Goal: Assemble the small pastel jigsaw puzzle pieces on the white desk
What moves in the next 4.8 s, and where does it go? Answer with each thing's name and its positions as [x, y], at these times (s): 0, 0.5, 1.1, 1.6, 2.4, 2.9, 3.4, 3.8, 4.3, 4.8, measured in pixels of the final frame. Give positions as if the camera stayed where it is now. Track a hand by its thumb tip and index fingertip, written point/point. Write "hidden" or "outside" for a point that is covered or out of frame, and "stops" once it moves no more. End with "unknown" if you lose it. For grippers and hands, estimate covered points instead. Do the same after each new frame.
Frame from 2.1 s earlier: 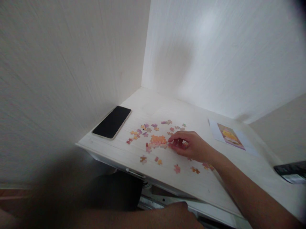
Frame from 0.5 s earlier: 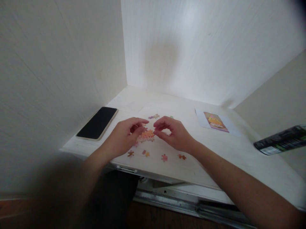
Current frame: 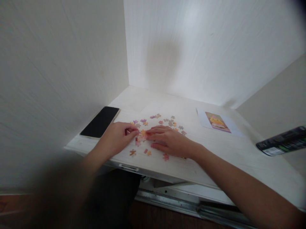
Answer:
right hand: [153, 146]/[145, 141] [154, 146]/[145, 141] [150, 152]/[141, 144] [150, 152]/[141, 144] [151, 151]/[142, 144] [150, 152]/[143, 143] [148, 154]/[142, 138] stops

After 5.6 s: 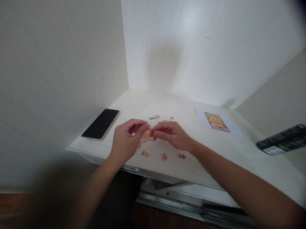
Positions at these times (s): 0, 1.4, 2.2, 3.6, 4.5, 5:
pinkish-purple puzzle piece: [149, 128] [157, 133] [157, 134] stops
grayish-pink puzzle piece: hidden hidden hidden [165, 122] [165, 122] [171, 121]
left hand: [149, 126]/[148, 125] [150, 142]/[155, 137] [151, 142]/[156, 139] [136, 132]/[138, 128] [132, 135]/[135, 132] [134, 135]/[135, 133]
right hand: [153, 135]/[151, 135] [160, 132]/[160, 133] [160, 133]/[159, 135] [167, 130]/[164, 129] [169, 124]/[167, 123] [173, 120]/[172, 121]

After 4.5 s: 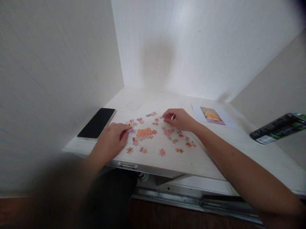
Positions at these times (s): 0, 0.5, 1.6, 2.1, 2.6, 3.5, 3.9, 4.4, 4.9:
grayish-pink puzzle piece: [162, 118] [168, 117] [169, 117] [167, 117] [155, 125] [146, 137] [144, 138] [152, 136] [141, 139]
left hand: [129, 132]/[132, 130] [131, 132]/[132, 130] [126, 131]/[128, 127] [127, 130]/[127, 127] [135, 130]/[137, 128] [137, 139]/[146, 138] stops
right hand: [166, 120]/[164, 119] [169, 116]/[169, 117] [171, 120]/[168, 118] [169, 117]/[168, 118] [157, 126]/[154, 125] [151, 138]/[146, 137] [149, 140]/[142, 139] [156, 136]/[154, 137] [146, 143]/[143, 145]

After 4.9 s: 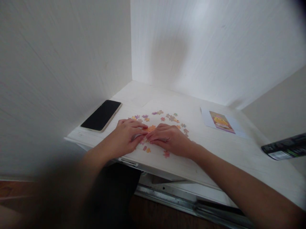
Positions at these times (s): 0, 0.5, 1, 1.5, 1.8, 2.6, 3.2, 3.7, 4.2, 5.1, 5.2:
brown and orange puzzle piece: [185, 154] [185, 154] [185, 154] [185, 154] [185, 154] [185, 154] [185, 154] [185, 154] [179, 156] [159, 124] [159, 126]
left hand: [144, 137]/[150, 135] [143, 137]/[150, 135] [145, 136]/[150, 134] [144, 136]/[151, 131] [143, 136]/[150, 129] [143, 134]/[150, 130] [143, 135]/[148, 129] [187, 169]/[185, 159] [178, 155]/[177, 158] [161, 121]/[162, 125] [160, 123]/[160, 125]
right hand: [152, 142]/[147, 144] [151, 143]/[146, 145] [152, 146]/[148, 146] [161, 137]/[153, 136] [158, 146]/[149, 144] [167, 124]/[164, 126] [173, 122]/[172, 122] [173, 116]/[176, 118] [169, 117]/[173, 121] [161, 126]/[163, 129] [160, 128]/[163, 131]

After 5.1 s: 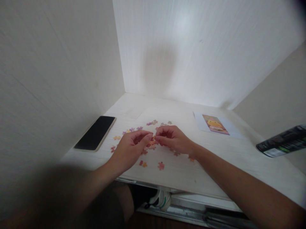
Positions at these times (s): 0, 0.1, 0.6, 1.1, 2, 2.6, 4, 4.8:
brown and orange puzzle piece: [153, 137] [154, 139] [150, 144] [151, 147] [152, 150] [152, 151] [149, 153] [151, 156]
left hand: [153, 135]/[155, 138] [153, 137]/[154, 138] [147, 139]/[148, 139] [143, 151]/[150, 147] stops
right hand: [155, 139]/[157, 141] [154, 141]/[157, 143] [154, 147]/[153, 148] [156, 149]/[153, 150] [157, 151]/[153, 149] [156, 152]/[155, 149] [153, 155]/[150, 155] [156, 156]/[154, 157]

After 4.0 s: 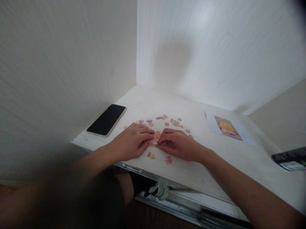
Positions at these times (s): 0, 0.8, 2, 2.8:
right hand: [161, 148]/[158, 147] [165, 149]/[163, 150] [165, 146]/[159, 148] [167, 144]/[161, 145]

